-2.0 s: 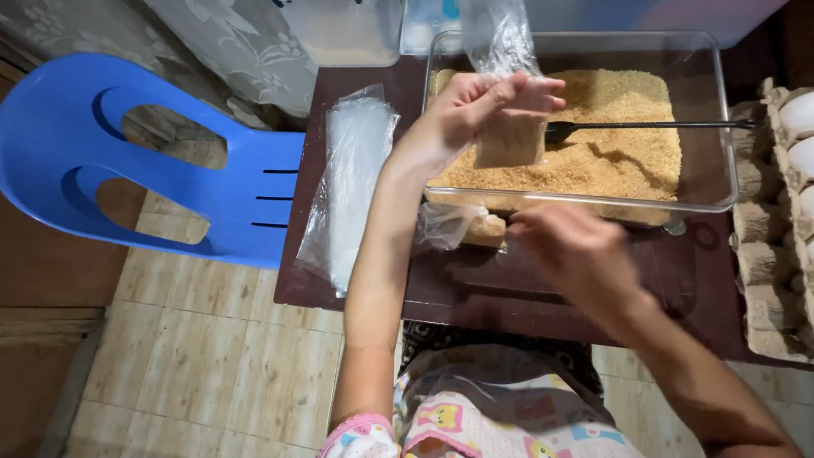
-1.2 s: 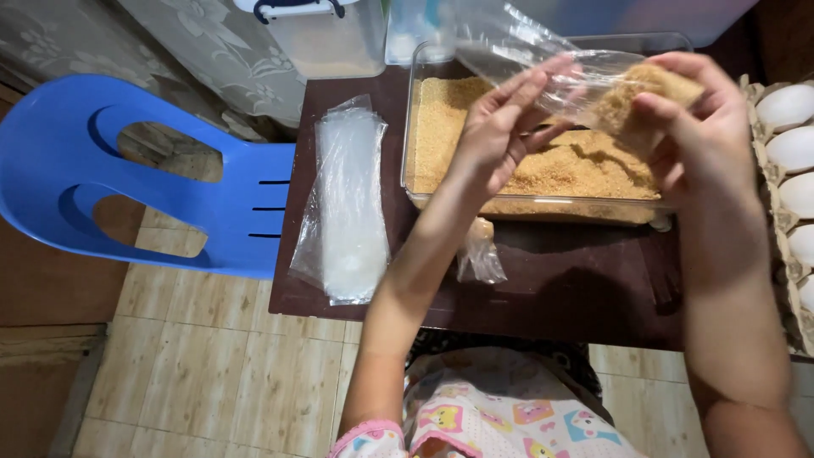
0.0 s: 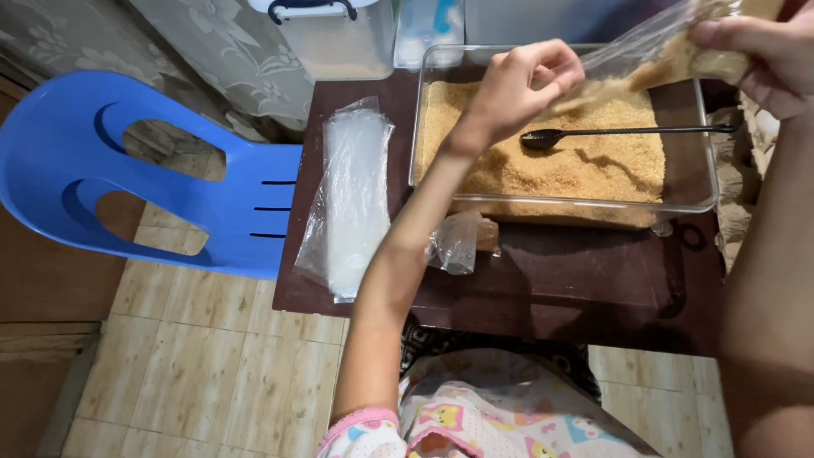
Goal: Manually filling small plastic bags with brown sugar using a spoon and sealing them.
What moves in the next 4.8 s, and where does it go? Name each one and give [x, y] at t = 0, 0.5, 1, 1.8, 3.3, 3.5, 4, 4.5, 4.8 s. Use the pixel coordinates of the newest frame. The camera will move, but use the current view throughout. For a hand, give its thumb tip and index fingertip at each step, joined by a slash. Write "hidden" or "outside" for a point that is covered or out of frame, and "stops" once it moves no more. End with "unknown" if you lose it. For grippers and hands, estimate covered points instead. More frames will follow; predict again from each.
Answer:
small plastic bag of brown sugar: [674, 53] [680, 93] [684, 94] [675, 87] [573, 133] [538, 123] [526, 120] [532, 130] [529, 133]
small plastic bag of brown sugar: [471, 238] [471, 238] [471, 238] [471, 238] [471, 238] [471, 238] [465, 249] [625, 145] [596, 145]
left hand: [576, 81]/[579, 82] [575, 94]/[579, 91] [585, 125]/[574, 118] [577, 88]/[571, 69] [581, 99]/[617, 114] [538, 70]/[576, 74] [517, 63]/[557, 60] [534, 74]/[574, 69] [538, 76]/[570, 70]
right hand: [701, 17]/[737, 79] [691, 89]/[715, 58] [678, 83]/[692, 51] [676, 79]/[683, 48] [613, 28]/[603, 25] [587, 143]/[593, 153] [477, 234]/[474, 229] [645, 86]/[640, 96] [599, 92]/[605, 115]

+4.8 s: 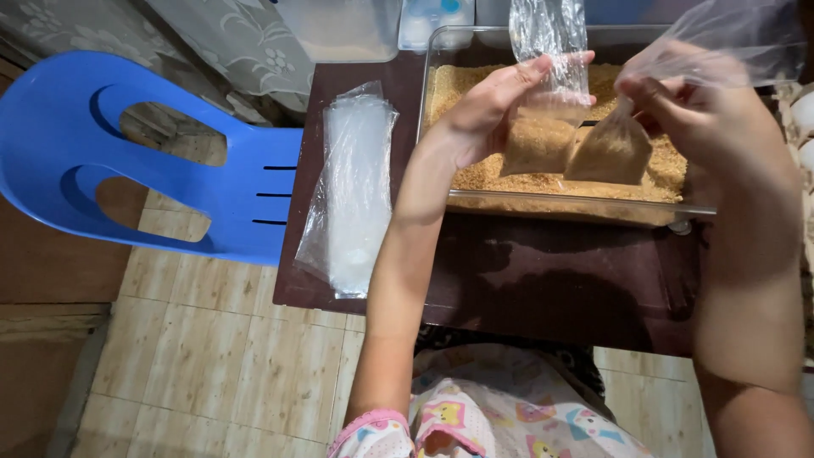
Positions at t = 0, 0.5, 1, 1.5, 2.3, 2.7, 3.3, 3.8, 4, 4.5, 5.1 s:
small plastic bag of brown sugar: [541, 123] [541, 127] [539, 126] [541, 126] [522, 115] [523, 116] [546, 118] [559, 118] [550, 115] [550, 107] [587, 98]
small plastic bag of brown sugar: [614, 142] [611, 144] [617, 135] [621, 133] [508, 238] [489, 246] [509, 235] stops
left hand: [553, 62]/[588, 55] [552, 65]/[586, 62] [567, 107]/[574, 98] [566, 107]/[590, 109] [547, 68]/[582, 88] [551, 74]/[585, 90] [594, 112]/[607, 140] [606, 79]/[598, 101] [603, 78]/[593, 88] [598, 64]/[603, 86] [609, 47]/[631, 31]
right hand: [618, 80]/[624, 104] [610, 85]/[619, 119] [618, 74]/[618, 88] [624, 66]/[630, 82] [515, 207]/[511, 223] [499, 236]/[487, 224] [670, 71]/[637, 62] [648, 32]/[652, 23] [666, 6]/[673, 12] [611, 89]/[614, 50] [639, 42]/[620, 42]

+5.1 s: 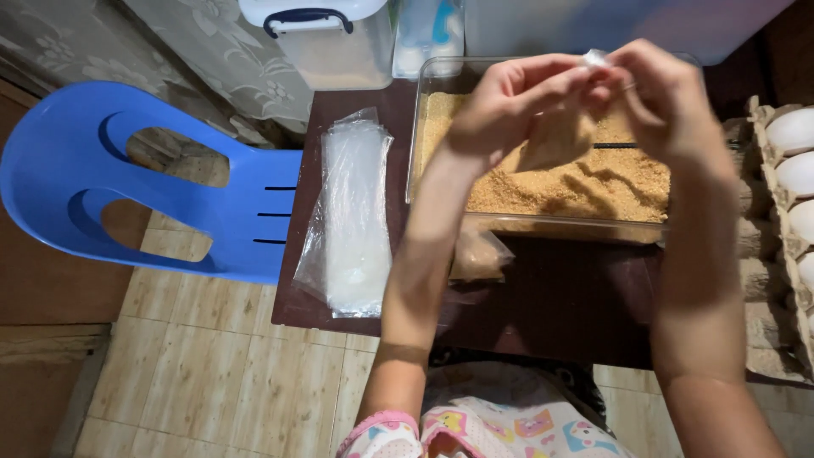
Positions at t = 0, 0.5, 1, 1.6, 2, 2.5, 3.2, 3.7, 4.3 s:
small plastic bag of brown sugar: [562, 127] [542, 79] [561, 91] [578, 112] [565, 111] [561, 110] [565, 113] [556, 118] [538, 158]
left hand: [577, 83]/[596, 68] [530, 36]/[550, 18] [532, 53]/[541, 28] [547, 57]/[566, 49] [533, 55]/[552, 49] [539, 62]/[559, 39] [558, 63]/[573, 52] [558, 65]/[571, 58] [585, 121]/[592, 124]
right hand: [608, 76]/[592, 74] [615, 57]/[632, 18] [572, 127]/[583, 73] [594, 134]/[587, 92] [577, 123]/[548, 98] [577, 149]/[572, 94] [560, 152]/[554, 99] [561, 157]/[574, 110] [609, 104]/[618, 95]

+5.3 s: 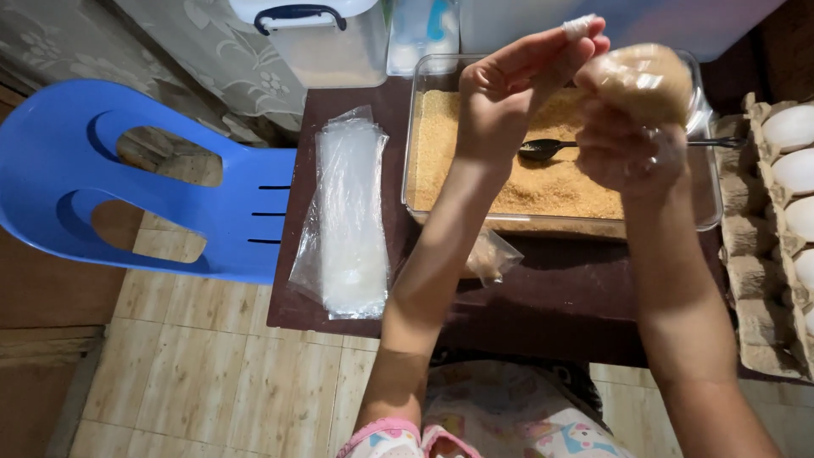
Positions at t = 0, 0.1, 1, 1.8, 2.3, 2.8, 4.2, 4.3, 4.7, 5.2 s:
small plastic bag of brown sugar: [640, 84] [626, 77] [558, 104] [568, 151] [559, 145] [561, 129] [560, 150] [565, 155] [561, 141] [565, 160]
left hand: [585, 63]/[583, 32] [580, 59]/[575, 27] [570, 102]/[574, 79] [596, 127]/[598, 115] [586, 124]/[584, 108] [585, 85]/[580, 76] [565, 127]/[581, 105] [572, 128]/[587, 113] [573, 107]/[579, 87] [581, 106]/[580, 99]
right hand: [625, 84]/[595, 90] [590, 79]/[585, 94] [603, 69]/[591, 96] [600, 94]/[585, 76] [598, 126]/[587, 96] [586, 93]/[580, 95] [579, 143]/[586, 120] [581, 147]/[589, 123] [590, 135]/[598, 116] [608, 125]/[607, 120]

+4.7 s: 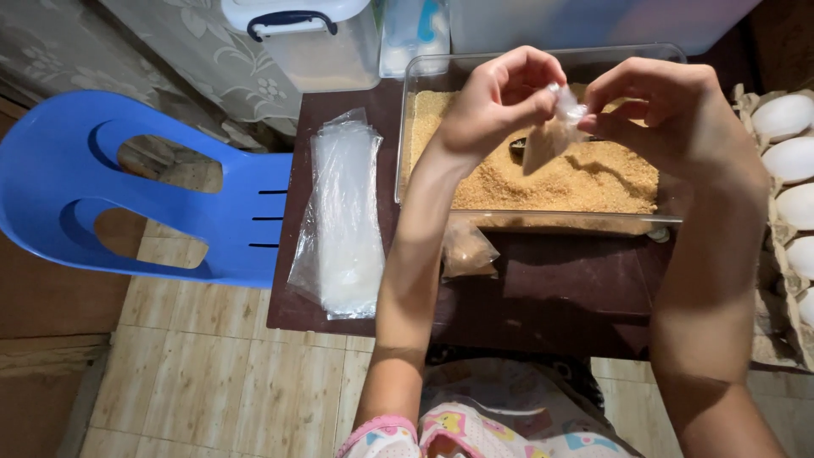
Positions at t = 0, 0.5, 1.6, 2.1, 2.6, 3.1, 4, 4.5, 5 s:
small plastic bag of brown sugar: [551, 137] [556, 156] [559, 161] [559, 167] [558, 167] [580, 150] [479, 269] [468, 260] [463, 264]
small plastic bag of brown sugar: [468, 252] [468, 252] [468, 252] [468, 252] [468, 252] [468, 252] [439, 255] [424, 248] [421, 253]
left hand: [560, 104]/[566, 84] [569, 103]/[568, 95] [531, 97]/[530, 81] [529, 95]/[525, 79] [503, 74]/[497, 58] [547, 157]/[547, 112] [459, 263]/[447, 237] [461, 246]/[448, 242] [427, 248]/[429, 231]
right hand: [579, 131]/[586, 112] [597, 121]/[597, 116] [563, 123]/[537, 148] [558, 132]/[532, 142] [550, 140]/[536, 157] [589, 125]/[555, 112] [482, 256]/[486, 249] [475, 277]/[480, 238] [465, 272]/[473, 256]

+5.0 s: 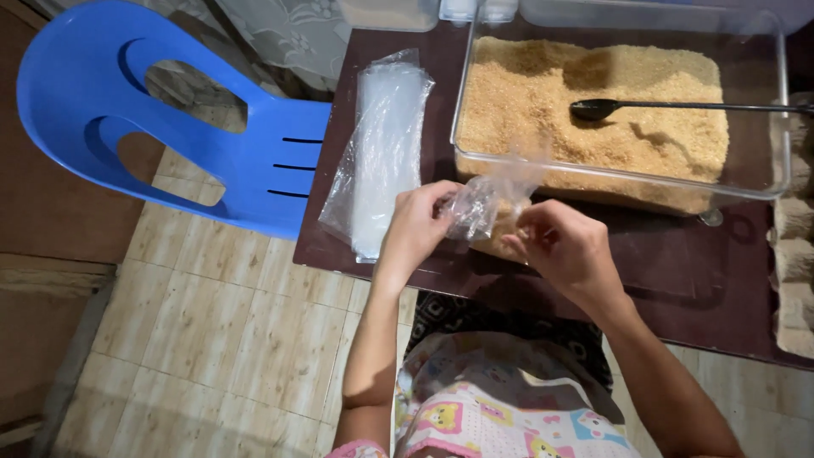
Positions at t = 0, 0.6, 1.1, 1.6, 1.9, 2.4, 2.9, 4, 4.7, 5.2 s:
small plastic bag of brown sugar: [466, 210] [511, 211] stops
empty clear plastic bag: [371, 155] [363, 143] [492, 93] [630, 67] [657, 92] [624, 103] [615, 115] [635, 150] [669, 159] [630, 147]
left hand: [468, 208]/[472, 192] [396, 147]/[385, 136] [453, 113]/[452, 89] [612, 96]/[617, 87] [686, 77]/[675, 31] [645, 74]/[660, 58] [639, 68]/[657, 36] [661, 70]/[680, 22] [652, 108]/[672, 82] [644, 87]/[651, 73]
right hand: [505, 237]/[517, 222] [405, 154]/[408, 150] [529, 74]/outside outside outside [701, 10]/[707, 6] [687, 16]/outside [684, 67]/[675, 56] [696, 67]/[680, 72] [700, 74]/[681, 81]

